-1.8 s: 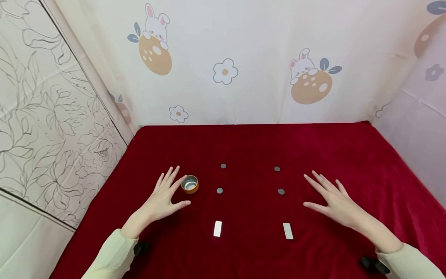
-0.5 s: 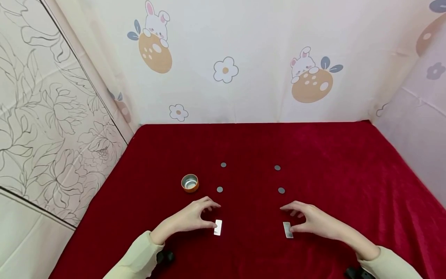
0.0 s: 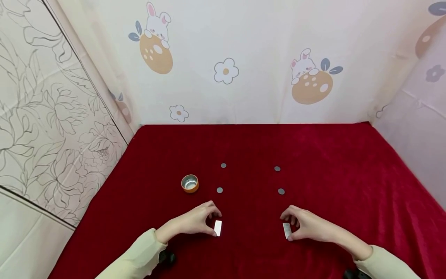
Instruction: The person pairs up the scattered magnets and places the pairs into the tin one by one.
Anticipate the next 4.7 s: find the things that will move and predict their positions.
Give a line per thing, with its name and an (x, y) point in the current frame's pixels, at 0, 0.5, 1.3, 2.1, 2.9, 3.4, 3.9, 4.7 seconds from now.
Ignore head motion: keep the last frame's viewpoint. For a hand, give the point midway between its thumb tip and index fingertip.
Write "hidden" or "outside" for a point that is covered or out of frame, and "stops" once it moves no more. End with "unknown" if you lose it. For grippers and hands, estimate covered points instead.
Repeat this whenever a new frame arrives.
silver rectangular magnet: (218, 228) (218, 228) (227, 228) (236, 228) (241, 229) (244, 232) (245, 232) (235, 207)
silver rectangular magnet: (288, 230) (288, 230) (279, 229) (267, 230) (258, 229) (251, 231) (251, 234) (241, 211)
left hand: (226, 228) (225, 232) (233, 231) (243, 232) (247, 233) (250, 235) (249, 233) (224, 208)
right hand: (292, 231) (294, 234) (287, 233) (274, 234) (265, 234) (258, 234) (255, 231) (246, 206)

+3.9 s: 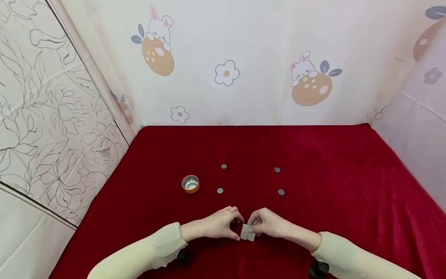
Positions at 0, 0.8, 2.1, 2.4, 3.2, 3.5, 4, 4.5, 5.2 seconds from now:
silver rectangular magnet: (245, 232) (235, 207) (211, 183) (207, 181) (197, 179) (196, 178) (193, 180) stops
silver rectangular magnet: (251, 234) (241, 211) (217, 187) (212, 185) (201, 182) (199, 182) (195, 183) stops
left hand: (249, 233) (224, 208) (196, 184) stops
right hand: (255, 231) (246, 206) (222, 183) (218, 181) (208, 178) (207, 178) (203, 178) stops

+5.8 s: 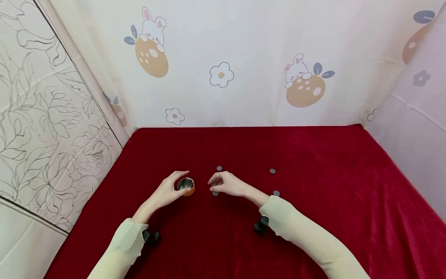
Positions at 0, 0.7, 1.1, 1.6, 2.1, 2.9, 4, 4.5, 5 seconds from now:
dark round magnet: (215, 194) (215, 194) (215, 194) (215, 194) (216, 193) (221, 194) (237, 196) (241, 196) (243, 197)
dark round magnet: (276, 193) (276, 193) (276, 193) (276, 193) (276, 194) (272, 193) (254, 195) (250, 196) (247, 196)
left hand: (196, 181) (216, 186) (221, 190) (222, 192) (224, 195) (229, 196) (245, 199) (250, 199) (251, 200)
right hand: (216, 187) (248, 185) (266, 187) (279, 192) (283, 196) (278, 196) (261, 198) (257, 199) (254, 199)

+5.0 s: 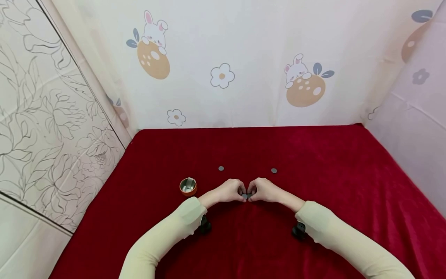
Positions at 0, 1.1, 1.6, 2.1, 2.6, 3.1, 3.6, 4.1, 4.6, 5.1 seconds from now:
dark round magnet: (245, 196) (244, 197) (244, 197) (242, 196) (231, 193) (219, 189) (209, 186) (197, 186) (187, 184) (187, 185)
dark round magnet: (249, 195) (248, 195) (247, 195) (245, 194) (235, 190) (223, 187) (212, 184) (200, 184) (191, 183) (190, 186)
left hand: (253, 199) (234, 192) (218, 190) (202, 186) (194, 184) stops
right hand: (256, 198) (251, 198) (251, 199) (248, 199) (238, 196) (226, 192) (215, 188) (202, 188) (195, 187) (195, 188)

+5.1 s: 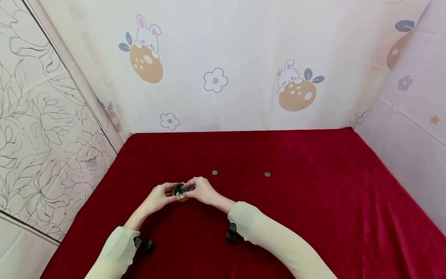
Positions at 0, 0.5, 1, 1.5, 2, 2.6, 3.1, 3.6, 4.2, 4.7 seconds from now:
dark round magnet: (215, 173) (215, 173) (215, 173) (215, 173) (215, 173) (215, 173) (215, 172) (214, 172) (217, 174) (224, 177)
left hand: (185, 191) (188, 183) (198, 177) (210, 175) (218, 171) (222, 170) (222, 171) (222, 174) (225, 175) (232, 177)
right hand: (189, 193) (209, 188) (232, 182) (253, 176) (266, 174) (274, 173) (274, 173) (274, 174) (273, 175) (266, 177)

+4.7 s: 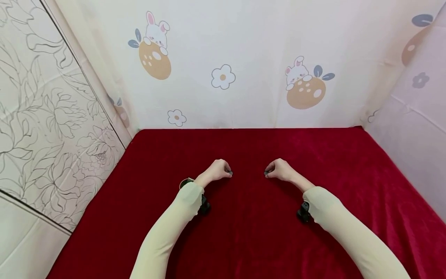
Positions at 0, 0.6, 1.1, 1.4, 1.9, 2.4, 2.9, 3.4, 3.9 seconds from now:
dark round magnet: (231, 174) (238, 174) (243, 175) (244, 176) (247, 176) (247, 177) (246, 177) (245, 178) (242, 180)
dark round magnet: (266, 174) (261, 174) (255, 174) (253, 175) (250, 176) (250, 176) (249, 176) (248, 177) (246, 178)
left hand: (238, 174) (246, 176) (250, 177) (253, 178) (255, 178) (254, 177) (244, 175) (228, 177) (208, 178)
right hand: (273, 175) (267, 176) (261, 176) (259, 176) (257, 178) (257, 178) (254, 177) (252, 179) (249, 182)

